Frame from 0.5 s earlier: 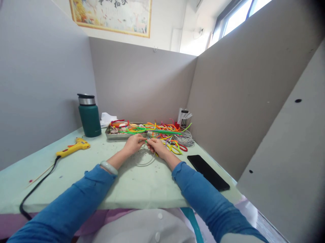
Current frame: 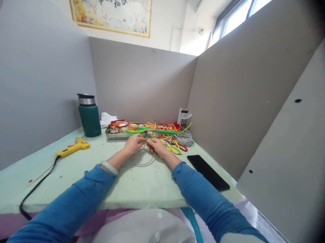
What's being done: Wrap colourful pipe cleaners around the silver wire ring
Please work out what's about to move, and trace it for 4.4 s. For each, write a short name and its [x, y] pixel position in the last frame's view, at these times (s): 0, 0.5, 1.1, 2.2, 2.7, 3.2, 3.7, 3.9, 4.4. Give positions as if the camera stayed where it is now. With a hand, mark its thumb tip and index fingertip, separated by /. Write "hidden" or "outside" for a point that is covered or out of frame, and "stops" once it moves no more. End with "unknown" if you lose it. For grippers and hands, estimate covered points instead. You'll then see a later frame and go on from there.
green pipe cleaner: [141, 140] [141, 142] [141, 144] [138, 149] [133, 156] stops
left hand: [145, 142]/[147, 141] [145, 142]/[147, 142] [145, 142]/[147, 143] [146, 143]/[145, 145] [147, 142]/[143, 146] stops

